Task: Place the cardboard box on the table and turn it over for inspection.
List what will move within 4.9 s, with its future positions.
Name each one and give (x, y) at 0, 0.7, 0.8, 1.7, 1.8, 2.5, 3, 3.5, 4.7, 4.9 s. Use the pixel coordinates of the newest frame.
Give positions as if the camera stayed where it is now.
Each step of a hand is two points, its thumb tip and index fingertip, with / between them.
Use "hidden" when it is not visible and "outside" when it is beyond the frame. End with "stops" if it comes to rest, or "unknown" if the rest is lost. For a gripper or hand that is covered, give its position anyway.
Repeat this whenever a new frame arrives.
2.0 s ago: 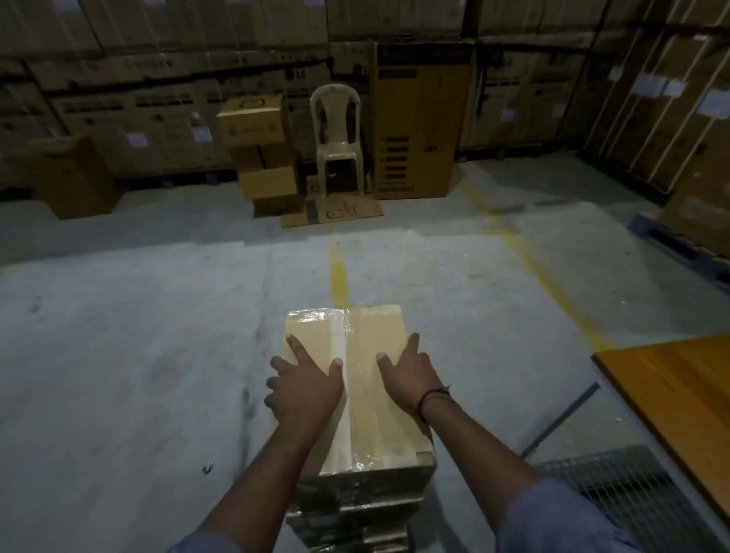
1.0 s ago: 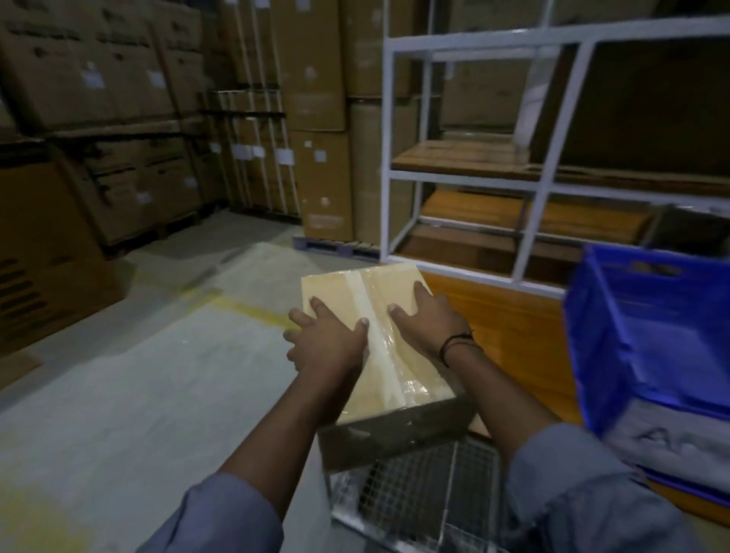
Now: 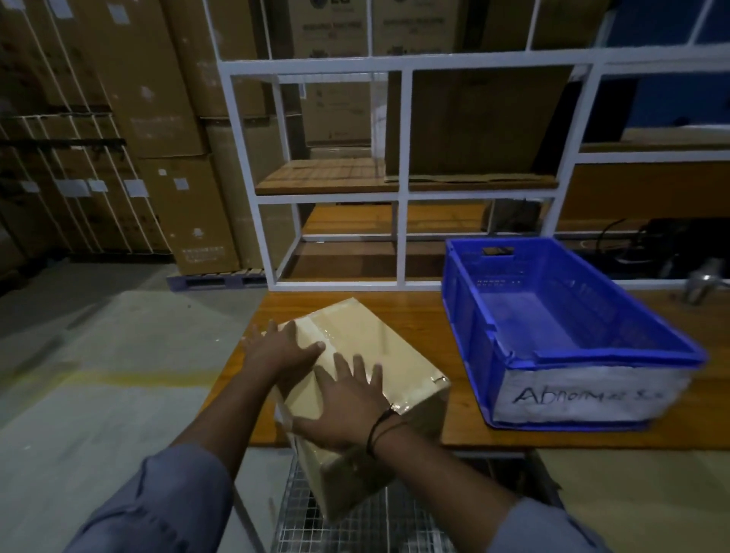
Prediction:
taped cardboard box: (359, 399) (359, 351) (362, 354) (380, 343) (380, 341) (386, 333) (381, 343) (375, 351) (372, 316) (375, 323)
left hand: (325, 342)/(294, 321) (330, 347)/(299, 330) (330, 348)/(300, 331) (330, 309)/(309, 287) (331, 311)/(312, 290) (314, 334)/(306, 317) (326, 338)/(322, 321) (342, 341)/(320, 325) (335, 311)/(304, 279) (323, 298)/(301, 280)
right hand: (291, 418)/(318, 361) (410, 364)/(429, 337) (412, 361)/(430, 338) (423, 306)/(433, 285) (418, 307)/(431, 283) (455, 323)/(450, 307) (429, 324)/(427, 309) (409, 338)/(419, 318) (412, 316)/(428, 279) (426, 297)/(435, 283)

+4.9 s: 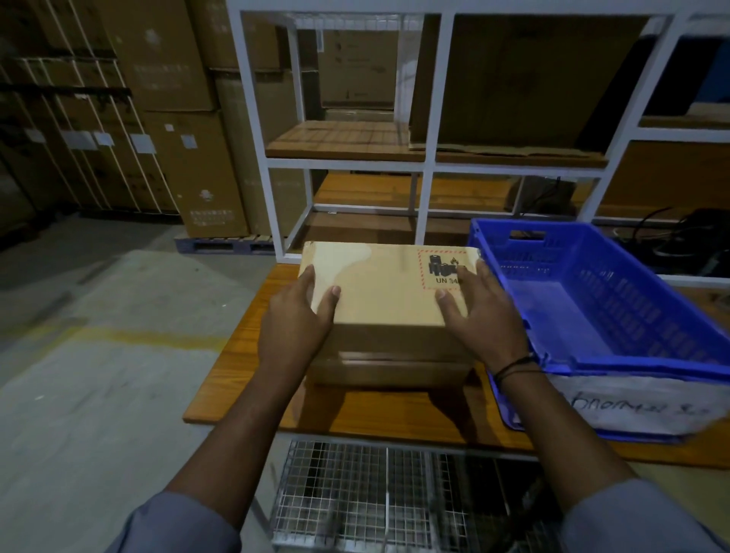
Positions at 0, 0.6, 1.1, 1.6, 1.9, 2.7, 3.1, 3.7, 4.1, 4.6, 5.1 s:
taped cardboard box: (388, 310) (387, 320) (385, 310) (398, 297) (401, 307) (392, 333) (355, 337) (348, 326) (346, 318) (363, 319) (395, 309)
left hand: (332, 280)/(306, 258) (338, 308)/(307, 263) (361, 337)/(291, 320) (367, 332)/(356, 324) (326, 267)/(342, 270) (339, 339)/(345, 335) (429, 370)/(389, 313) (336, 354)/(381, 323) (336, 347)/(357, 306) (403, 358)/(386, 322) (342, 304)/(343, 285)
right hand: (448, 285)/(458, 268) (436, 297)/(465, 254) (434, 286)/(455, 246) (449, 258)/(458, 261) (454, 250)/(461, 266) (427, 329)/(449, 313) (415, 329)/(419, 327) (396, 332)/(402, 300) (395, 338)/(405, 315) (424, 326)/(423, 316) (439, 289)/(448, 278)

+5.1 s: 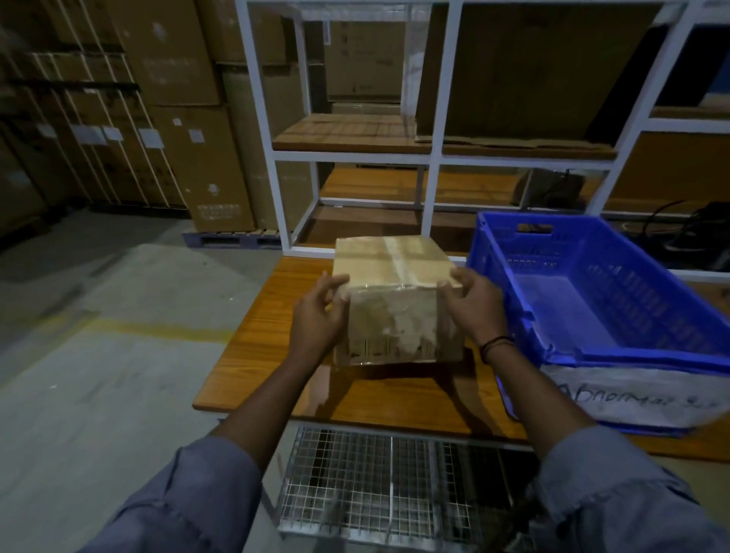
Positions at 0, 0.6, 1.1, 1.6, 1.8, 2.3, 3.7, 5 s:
taped cardboard box: (397, 299) (385, 304) (363, 306) (397, 331) (398, 328) (396, 314) (387, 340) (392, 339)
left hand: (345, 293)/(346, 275) (337, 289)/(334, 275) (407, 331)/(353, 295) (366, 353)/(363, 301) (356, 348)/(353, 306) (324, 272)/(308, 243) (357, 296)/(340, 276) (360, 297)/(341, 275)
right hand: (442, 279)/(450, 269) (429, 311)/(430, 297) (413, 314)/(397, 308) (416, 312)/(434, 298) (426, 320)/(448, 303) (467, 265)/(480, 252) (420, 301)/(427, 285) (378, 313)/(396, 288)

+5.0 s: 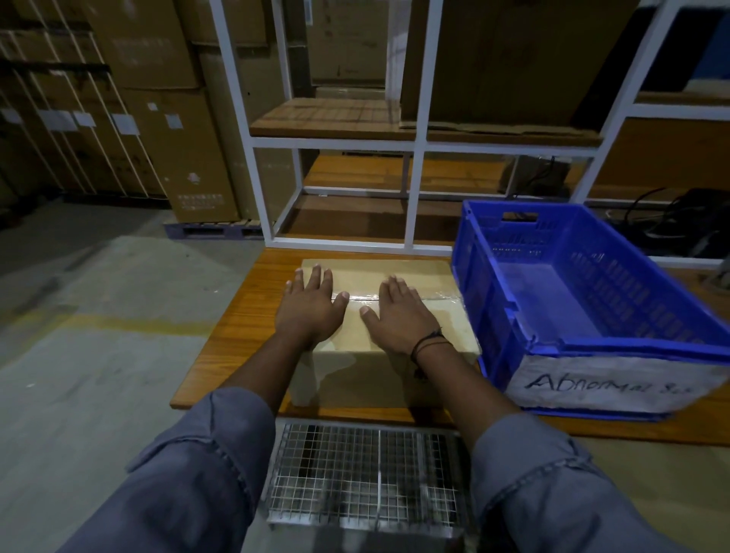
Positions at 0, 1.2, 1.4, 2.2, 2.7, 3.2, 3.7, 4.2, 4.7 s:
taped cardboard box: (379, 332) (377, 331) (375, 332) (372, 327) (368, 298) (366, 298) (373, 295) (369, 298) (368, 305)
left hand: (346, 290)/(326, 267) (348, 289)/(328, 266) (344, 289)/(325, 267) (303, 260)/(280, 289) (333, 262)/(299, 229) (331, 264)/(296, 231) (334, 262)/(299, 229) (334, 264)/(301, 230) (308, 266)/(269, 254)
right hand: (365, 306)/(384, 280) (390, 301)/(414, 279) (391, 302)/(409, 279) (430, 261)/(455, 265) (403, 263)/(431, 233) (343, 280)/(369, 243) (382, 275)/(411, 241) (408, 272)/(436, 240) (436, 269)/(464, 239)

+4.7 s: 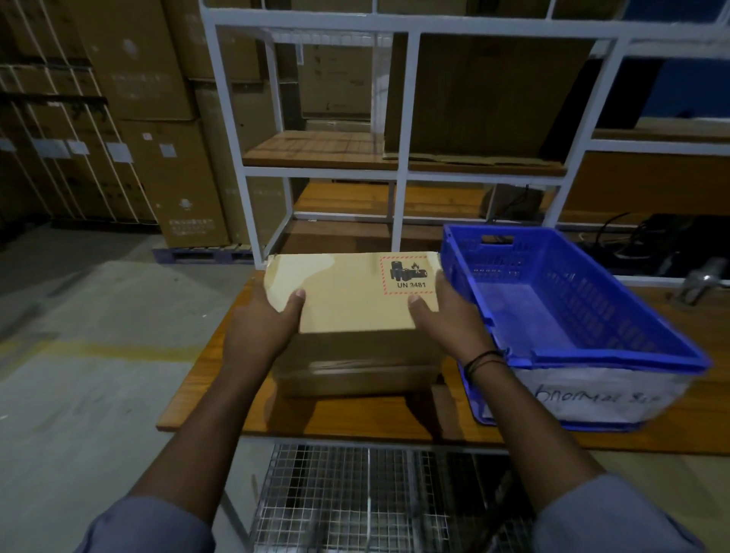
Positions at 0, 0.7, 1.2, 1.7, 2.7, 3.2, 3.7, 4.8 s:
taped cardboard box: (355, 322) (360, 363) (360, 357) (359, 359) (354, 362) (348, 339) (352, 352) (349, 350)
left hand: (298, 286)/(261, 275) (324, 324)/(311, 302) (320, 324)/(310, 299) (323, 324)/(309, 300) (314, 329)/(292, 314) (277, 263)/(260, 258) (321, 288)/(303, 267) (320, 289)/(303, 267)
right hand: (417, 287)/(442, 259) (389, 319)/(400, 300) (323, 336)/(331, 312) (335, 337)/(347, 311) (374, 332)/(407, 313) (411, 275)/(441, 259) (330, 304)/(340, 281) (345, 303)/(363, 279)

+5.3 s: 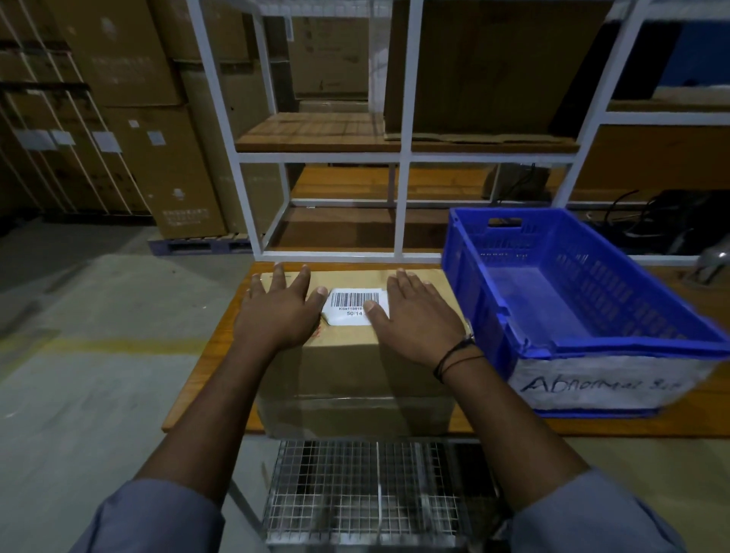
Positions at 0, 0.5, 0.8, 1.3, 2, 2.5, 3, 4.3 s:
taped cardboard box: (357, 349) (358, 348) (340, 346) (350, 336) (363, 366) (367, 366) (363, 358) (356, 326)
left hand: (325, 286)/(305, 263) (328, 288)/(307, 266) (249, 271)/(256, 293) (256, 321)/(273, 332) (308, 335)/(295, 312) (343, 343)/(317, 313) (343, 340)/(316, 306) (352, 377)/(324, 298)
right hand: (368, 299)/(390, 272) (391, 294)/(419, 281) (448, 336)/(448, 335) (428, 308)/(448, 298) (407, 328)/(414, 315) (358, 343)/(366, 315) (380, 337)/(381, 312) (370, 374)/(380, 303)

